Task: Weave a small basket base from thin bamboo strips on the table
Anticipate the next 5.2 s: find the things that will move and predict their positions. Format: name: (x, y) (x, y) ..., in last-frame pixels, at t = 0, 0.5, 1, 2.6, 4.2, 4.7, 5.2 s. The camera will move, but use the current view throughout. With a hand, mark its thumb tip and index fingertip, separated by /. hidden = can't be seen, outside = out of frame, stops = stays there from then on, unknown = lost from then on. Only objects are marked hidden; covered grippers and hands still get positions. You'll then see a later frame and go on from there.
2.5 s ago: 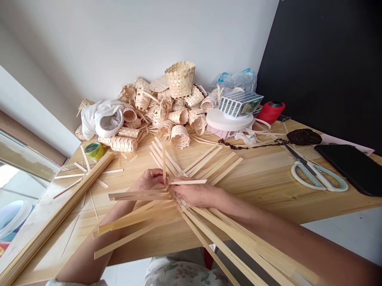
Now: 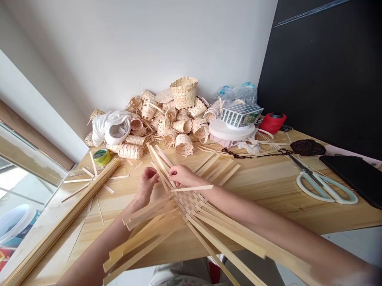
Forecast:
left hand: (162, 174)/(157, 173) (167, 170)/(165, 172) (167, 170)/(164, 174) (173, 178)/(170, 183) (169, 175)/(167, 177) (177, 185)/(175, 190) (173, 186)/(172, 187)
right hand: (171, 179)/(169, 181) (179, 184)/(173, 185) (179, 193)/(176, 196) (181, 193)/(172, 192) unknown

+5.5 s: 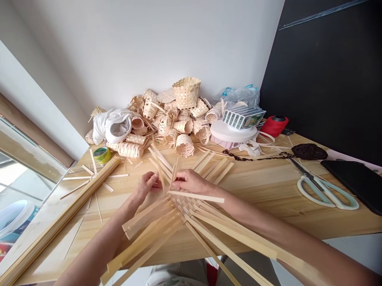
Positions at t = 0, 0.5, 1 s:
left hand: (161, 175)/(161, 179) (167, 170)/(164, 173) (168, 171)/(166, 174)
right hand: (173, 184)/(172, 188) (181, 191)/(175, 191) (180, 195)/(174, 196)

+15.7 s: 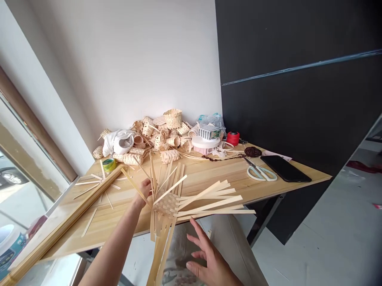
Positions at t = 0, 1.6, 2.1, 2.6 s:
woven bamboo strip basket base: (167, 205) hidden hidden (190, 183)
small woven bamboo tube basket: (169, 156) (157, 133) (151, 141) (143, 146)
left hand: (158, 183)/(157, 182) (156, 138)/(155, 141) (150, 144)/(149, 142) (165, 164)/(171, 166)

